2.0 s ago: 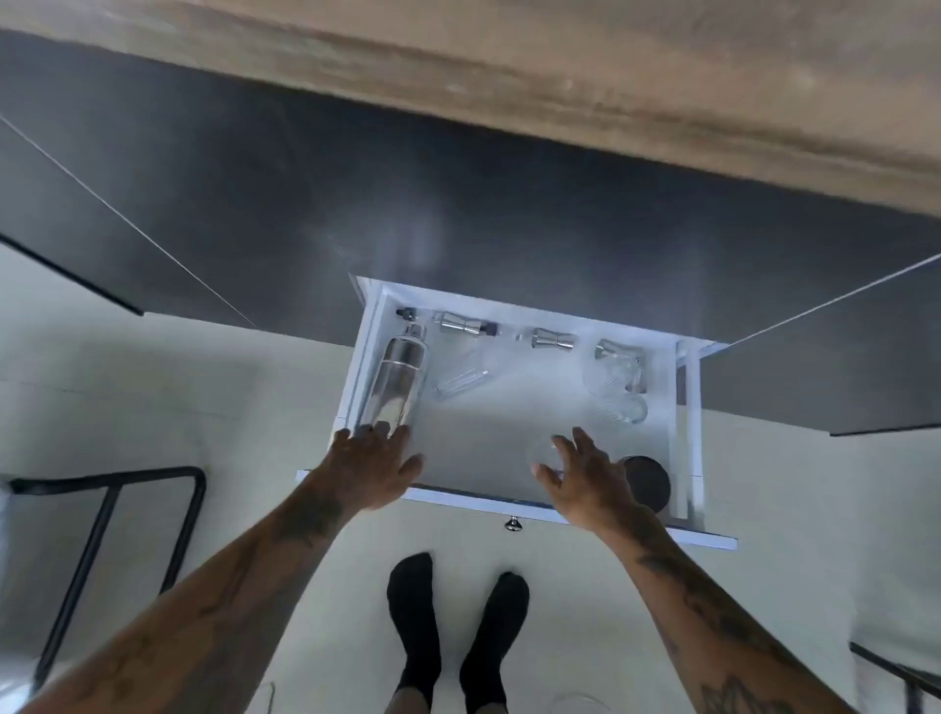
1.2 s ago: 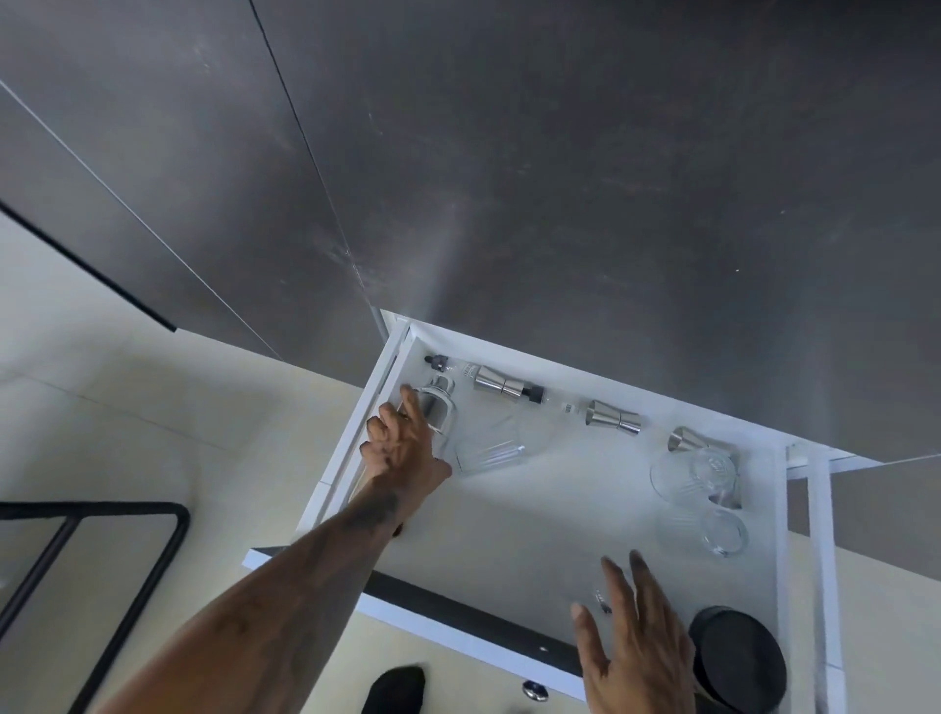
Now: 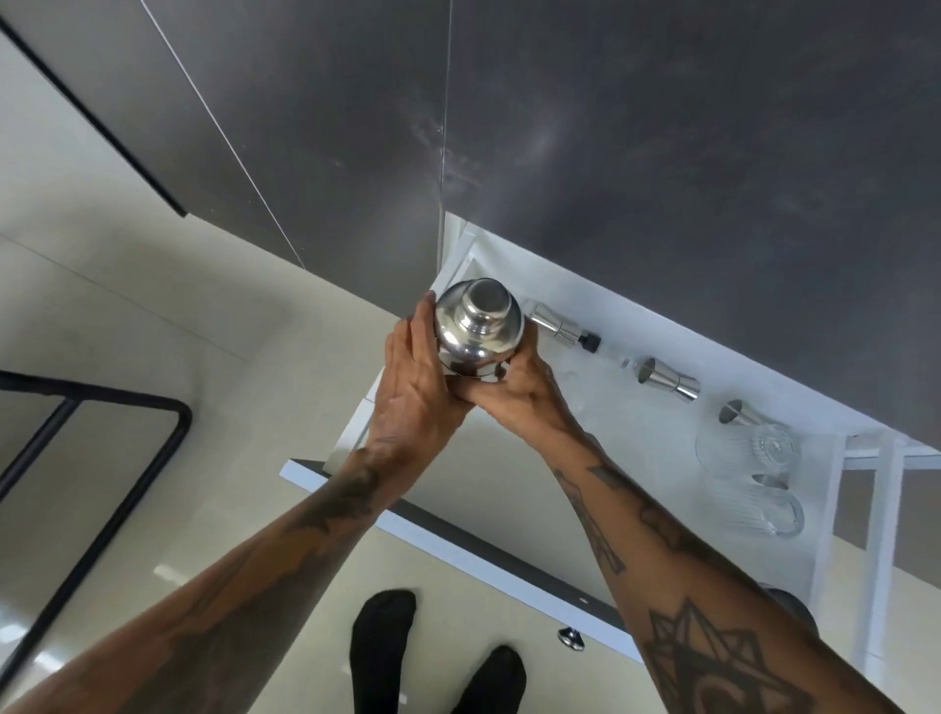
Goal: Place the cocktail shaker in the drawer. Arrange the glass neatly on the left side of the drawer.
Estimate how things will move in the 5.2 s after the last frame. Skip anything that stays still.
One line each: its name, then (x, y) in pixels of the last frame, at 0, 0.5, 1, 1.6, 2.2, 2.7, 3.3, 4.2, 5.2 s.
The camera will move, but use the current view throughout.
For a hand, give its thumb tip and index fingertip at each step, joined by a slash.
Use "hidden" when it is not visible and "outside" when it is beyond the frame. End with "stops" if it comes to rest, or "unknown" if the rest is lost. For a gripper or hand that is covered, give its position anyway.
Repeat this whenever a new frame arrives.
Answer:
steel cocktail shaker: (478, 331) (475, 334) (475, 334) (475, 334) (475, 334) (475, 334) (481, 331) (518, 291) (518, 291)
ribbed clear glass: hidden hidden (543, 423) (507, 430) (468, 439) (431, 446) (421, 473) stops
ribbed clear glass: (678, 562) (678, 562) (701, 548) (542, 486) (540, 484) (483, 476) (466, 498) stops
ribbed clear glass: (762, 509) (762, 509) (762, 509) (762, 509) (762, 509) (762, 509) (762, 509) (716, 512) (446, 404)
ribbed clear glass: (753, 450) (753, 450) (753, 450) (753, 450) (753, 450) (753, 450) (753, 450) (753, 450) (511, 429)
left hand: (486, 391)/(438, 304) (580, 443)/(598, 381) (543, 468)/(543, 378) (438, 472)/(443, 414) (478, 470)/(471, 400) (421, 490)/(445, 427) (497, 389)/(435, 325) (712, 553)/(739, 479) (449, 430)/(459, 379)
right hand: (441, 385)/(501, 304) (631, 576)/(677, 526) (646, 540)/(677, 520) (522, 509)/(537, 453) (515, 508)/(541, 457) (476, 514)/(486, 445) (563, 529)/(564, 475) (710, 519)/(724, 493) (497, 421)/(503, 397)

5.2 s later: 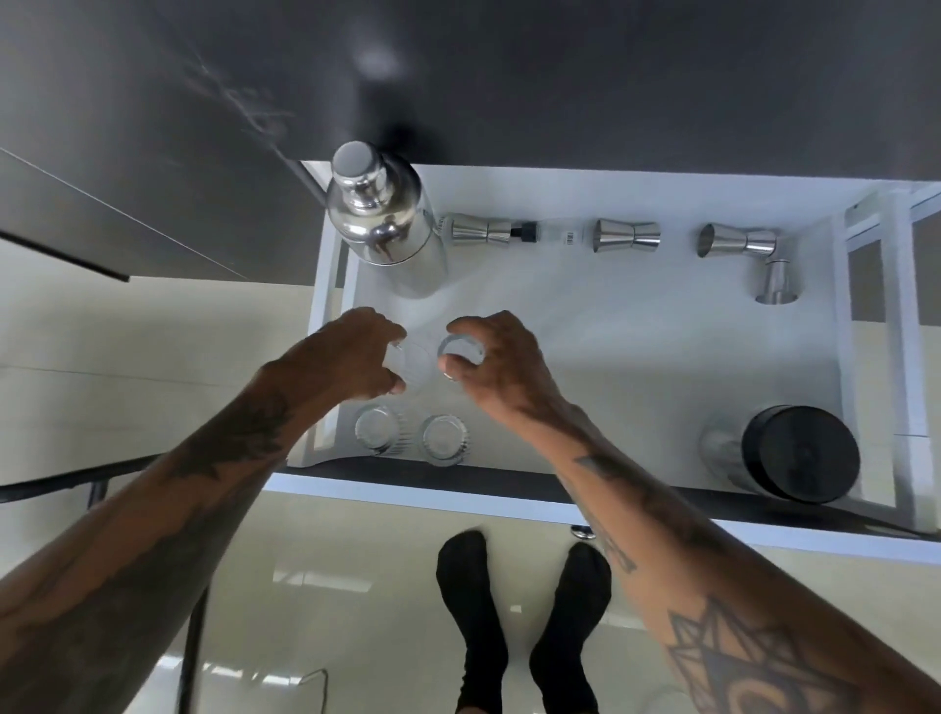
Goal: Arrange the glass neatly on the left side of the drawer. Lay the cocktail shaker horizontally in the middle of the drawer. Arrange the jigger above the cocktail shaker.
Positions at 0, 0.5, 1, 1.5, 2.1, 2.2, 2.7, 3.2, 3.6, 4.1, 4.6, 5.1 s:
steel cocktail shaker: (387, 221) (387, 221) (387, 221) (387, 221) (387, 221) (387, 221) (384, 189) (622, 357) (609, 421) (622, 446) (607, 445) (596, 445)
steel jigger: (626, 236) (626, 236) (626, 236) (626, 236) (626, 236) (626, 236) (626, 236) (626, 236) (626, 236) (626, 236) (623, 238) (581, 346)
jar with black lid: (793, 453) (793, 453) (737, 447) (600, 426) (764, 403) (763, 402) (834, 400) stops
left hand: (406, 381)/(402, 328) (423, 366)/(412, 316) (746, 445)/(693, 415) (583, 417)/(553, 383) (494, 189)/(463, 160) (414, 187)/(322, 130) (444, 193)/(333, 144) (585, 338)/(569, 362) (586, 392)/(575, 405) (611, 410)/(607, 387) (598, 400)/(589, 404) (609, 340)/(574, 317)
right hand: (442, 355)/(445, 328) (527, 358)/(544, 323) (750, 430)/(755, 414) (609, 407)/(622, 399) (775, 386)/(775, 367) (777, 387)/(774, 367) (810, 330)/(815, 302) (714, 316)/(705, 315) (661, 359)/(688, 383) (648, 412)/(687, 436) (641, 265)/(631, 228) (575, 362)/(579, 339)

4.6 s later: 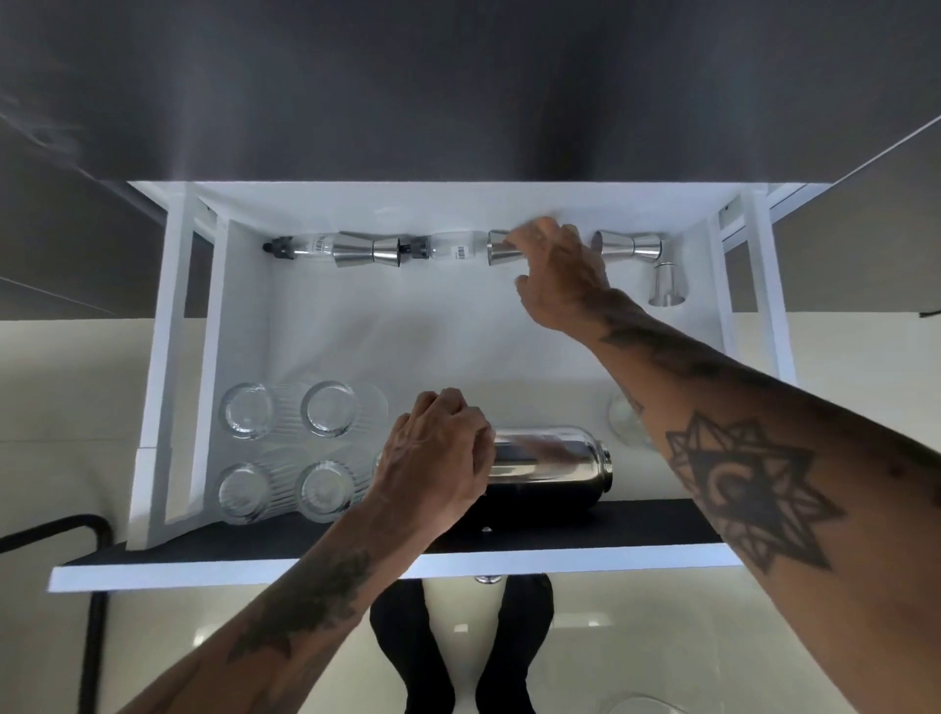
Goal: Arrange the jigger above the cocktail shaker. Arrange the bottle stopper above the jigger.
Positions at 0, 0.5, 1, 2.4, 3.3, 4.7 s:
steel jigger: (515, 247) (477, 365) (461, 400) (448, 408) stops
steel jigger: (366, 249) (366, 249) (366, 249) (366, 249) (497, 333) hidden
steel jigger: (629, 246) (629, 246) (629, 246) (546, 247) (552, 394) (534, 409)
small clear bottle with black stopper: (440, 247) (440, 247) (440, 247) (440, 247) (440, 247) (423, 275)
left hand: (491, 425)/(486, 429) (495, 360)/(463, 336) (452, 382)/(459, 383) (318, 230)/(313, 202) (517, 358)/(518, 321) (354, 300)/(339, 265)
right hand: (531, 274)/(518, 237) (471, 383)/(473, 359) (599, 286)/(589, 267) (560, 268)/(558, 233) (571, 414)/(533, 379) (459, 289)/(434, 246)

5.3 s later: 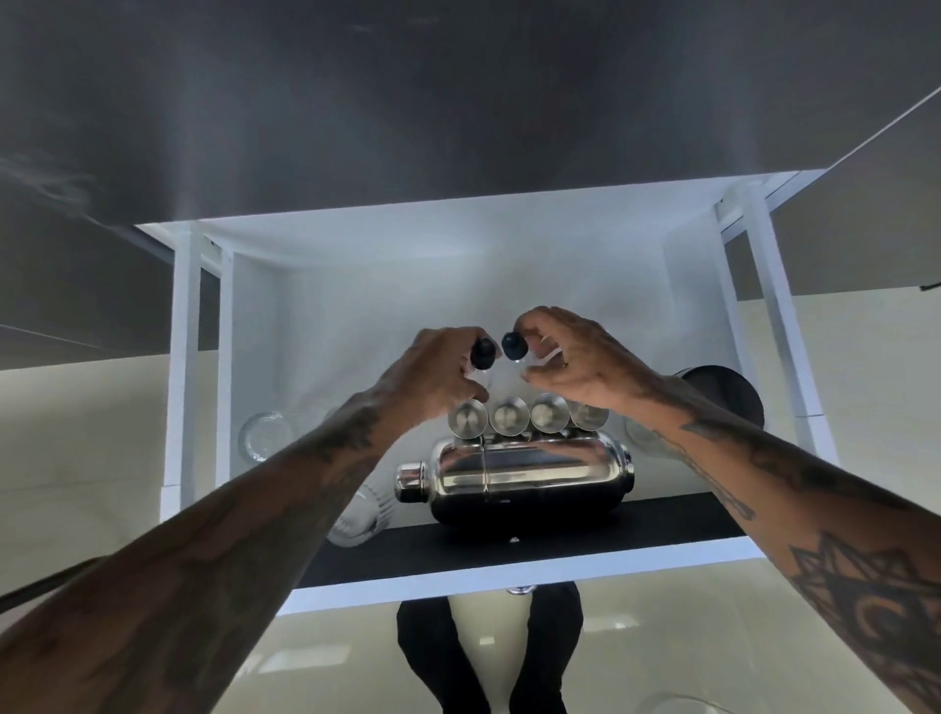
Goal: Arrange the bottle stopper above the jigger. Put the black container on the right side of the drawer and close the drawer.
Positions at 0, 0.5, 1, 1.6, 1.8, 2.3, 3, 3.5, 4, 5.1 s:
small clear bottle with black stopper: (482, 358) (481, 393) (479, 392) (479, 392) (479, 392) (479, 392) (479, 392) (479, 392) (479, 392) hidden
small clear bottle with black stopper: (516, 350) (521, 386) (526, 378) (526, 378) (526, 378) (526, 378) (526, 378) (526, 378) (526, 378) hidden
jar with black lid: (713, 405) (713, 405) (713, 405) (724, 457) (722, 463) (722, 480) (722, 480) (722, 480) (722, 480) hidden
white drawer with dark front: (493, 390) (493, 390) (493, 390) (493, 390) (493, 390) (493, 390) (490, 407) (480, 375) (468, 264) (466, 209)
left hand: (487, 399)/(491, 359) (457, 393)/(494, 376) (457, 319)/(484, 301) (689, 444)/(661, 476) (687, 447)/(664, 472) (470, 546)/(460, 531) (485, 665)/(440, 579) (482, 609)/(444, 533) (460, 437)/(437, 366) (465, 305)/(423, 232)
right hand: (527, 376)/(515, 341) (544, 379)/(508, 365) (672, 308)/(643, 294) (720, 432)/(709, 410) (723, 441)/(708, 415) (525, 531)/(520, 501) (504, 645)/(527, 546) (491, 590)/(520, 502) (483, 414)/(496, 344) (463, 316)/(478, 225)

